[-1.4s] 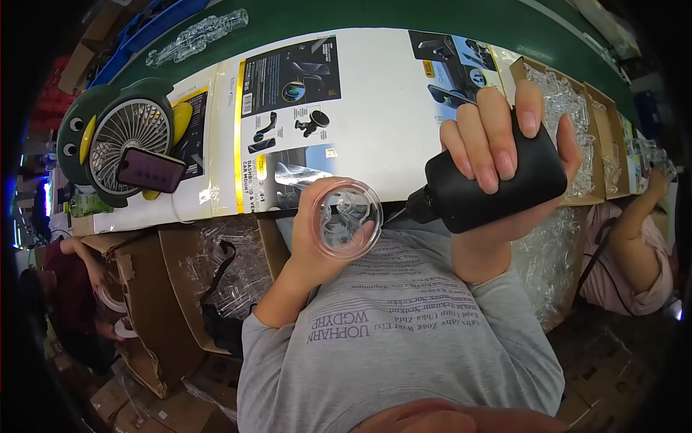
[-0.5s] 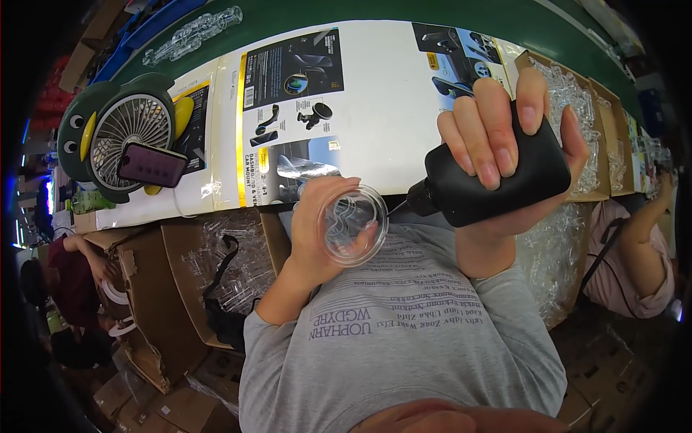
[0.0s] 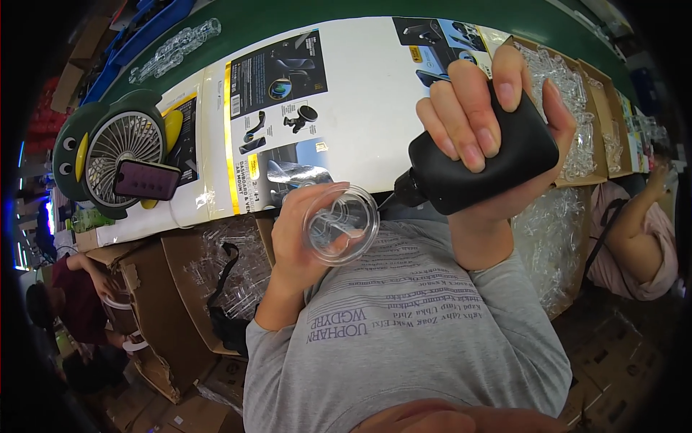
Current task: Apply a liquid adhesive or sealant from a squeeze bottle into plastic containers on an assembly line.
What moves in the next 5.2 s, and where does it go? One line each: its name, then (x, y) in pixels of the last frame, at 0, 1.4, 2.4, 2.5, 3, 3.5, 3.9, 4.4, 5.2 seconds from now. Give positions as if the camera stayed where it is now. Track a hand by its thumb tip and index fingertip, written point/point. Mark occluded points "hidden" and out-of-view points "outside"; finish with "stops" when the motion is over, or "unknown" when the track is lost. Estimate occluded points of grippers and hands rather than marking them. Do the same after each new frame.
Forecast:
black squeeze bottle: (481, 159) (477, 144) (463, 147) (463, 148) (463, 156) (466, 167) (475, 117) (394, 14) (394, 39)
clear plastic piece with round rim and legs: (342, 223) (340, 232) (351, 260) (352, 260) (360, 264) (366, 264) (344, 243) (291, 239) (313, 150)
left hand: (361, 229)/(334, 193) (315, 225)/(332, 191) (346, 236)/(364, 231) (350, 237)/(366, 235) (362, 240)/(372, 237) (367, 249)/(383, 242) (341, 226)/(363, 227) (277, 230)/(306, 213) (271, 144)/(265, 116)
right hand: (562, 89)/(526, 116) (536, 62)/(512, 91) (513, 47)/(491, 72) (516, 47)/(494, 72) (521, 41)/(507, 85) (530, 62)/(486, 132) (528, 146)/(502, 60) (382, 44)/(365, 45) (350, 197)/(332, 93)

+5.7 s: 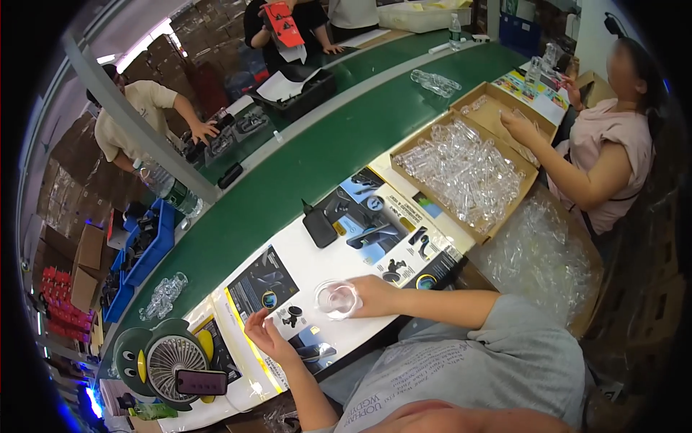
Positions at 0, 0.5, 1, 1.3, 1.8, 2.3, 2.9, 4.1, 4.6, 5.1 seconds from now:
clear plastic piece with round rim and legs: (337, 300) (361, 288) (358, 276) (357, 273) (359, 269) stops
left hand: (268, 320)/(252, 312) (278, 304)/(267, 298) (276, 306)/(264, 302) (257, 333)/(255, 327) (205, 390)/(205, 386) (200, 386)/(200, 383) (210, 401)/(212, 398) (330, 403)/(323, 404) (328, 405)/(325, 406) (315, 386)/(319, 388)
right hand: (343, 313)/(336, 293) (352, 304)/(336, 288) (351, 297)/(343, 282) (352, 293)/(341, 277) stops

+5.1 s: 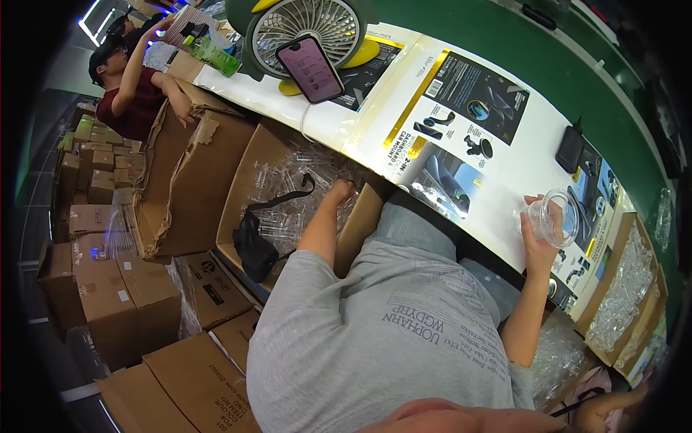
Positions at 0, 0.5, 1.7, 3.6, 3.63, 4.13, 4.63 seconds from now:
left hand: (354, 185)/(352, 189) (353, 185)/(350, 185) (301, 179)/(319, 180) (289, 80)/(288, 78) (289, 79)/(289, 77) (282, 77)/(289, 77) (277, 89)/(289, 87)

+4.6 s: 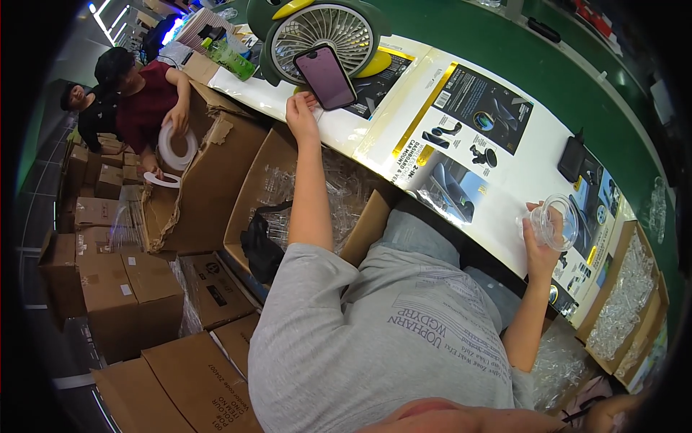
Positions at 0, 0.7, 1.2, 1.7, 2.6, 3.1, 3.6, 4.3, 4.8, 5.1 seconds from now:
clear plastic piece with round rim and legs: (551, 223) (551, 222) (549, 222) (538, 220) (607, 280) (662, 243) (660, 210) (551, 153) (527, 153) (516, 176)
clear plastic figure body with arms: (657, 208) (657, 208) (657, 208) (657, 208) (657, 208) (657, 208) (647, 184) (543, 112) (462, 82) (468, 94)
left hand: (297, 94)/(307, 93) (313, 187)/(317, 191) (344, 200)/(342, 201) (341, 200)/(339, 201) (340, 210)/(335, 217) (520, 121)/(524, 128) (525, 143)/(527, 146) (504, 89)/(525, 114) (428, 37)/(459, 44) (435, 35)/(464, 44)
right hand: (526, 222)/(541, 205) (525, 222)/(541, 205) (524, 222)/(540, 206) (515, 224)/(533, 210) (585, 277)/(600, 258) (668, 234)/(660, 226) (666, 194)/(659, 194) (544, 158)/(553, 133) (517, 176)/(527, 151) (512, 172)/(505, 173)

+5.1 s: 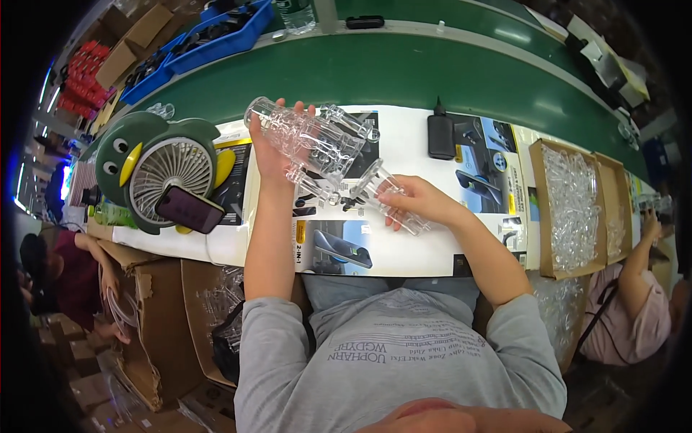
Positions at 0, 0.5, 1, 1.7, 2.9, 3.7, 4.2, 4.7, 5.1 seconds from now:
clear plastic piece with round rim and legs: (389, 197) (393, 205) (388, 206) (339, 182) (349, 168) (346, 178) (349, 181) (370, 184) (340, 88)
clear plastic figure body with arms: (311, 145) (321, 153) (319, 155) (305, 151) (355, 137) (353, 153) (358, 159) (368, 193) (389, 19)
left hand: (251, 114)/(283, 102) (262, 116)/(298, 102) (261, 121)/(296, 104) (264, 129)/(289, 85) (382, 135)/(373, 38) (433, 178)/(368, 43) (410, 193)/(397, 55) (429, 277)/(397, 91) (438, 48)/outside
right hand: (382, 197)/(379, 199) (380, 200)/(377, 200) (378, 201)/(375, 204) (374, 228)/(372, 183) (392, 191)/(404, 158) (387, 205)/(400, 166) (389, 208)/(400, 171) (384, 203)/(401, 155) (405, 173)/(406, 159)

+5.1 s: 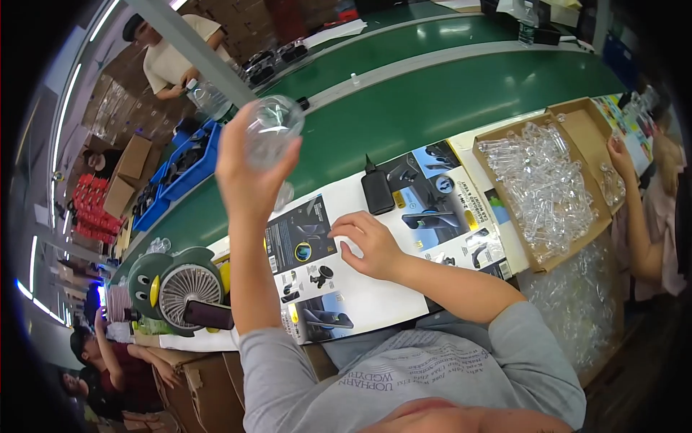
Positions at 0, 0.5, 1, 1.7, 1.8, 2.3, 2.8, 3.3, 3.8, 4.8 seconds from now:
clear plastic piece with round rim and legs: (279, 193) (257, 174) (257, 179) stops
clear plastic figure body with arms: (270, 132) (308, 150) (307, 155) (296, 155) stops
left hand: (297, 147)/(259, 113) (325, 158)/(328, 134) (321, 165)/(317, 134) (310, 235)/(306, 213) (308, 266)/(301, 248) (222, 329)/(220, 330) (214, 319)/(214, 316) (213, 314)/(212, 313) (221, 325)/(216, 321) (219, 316)/(221, 317)
right hand: (345, 244)/(337, 235) (340, 248)/(335, 249) (338, 244)/(335, 244) (354, 228)/(348, 230) (356, 227)/(350, 228) (359, 226)/(354, 228) (360, 221)/(356, 220) stops

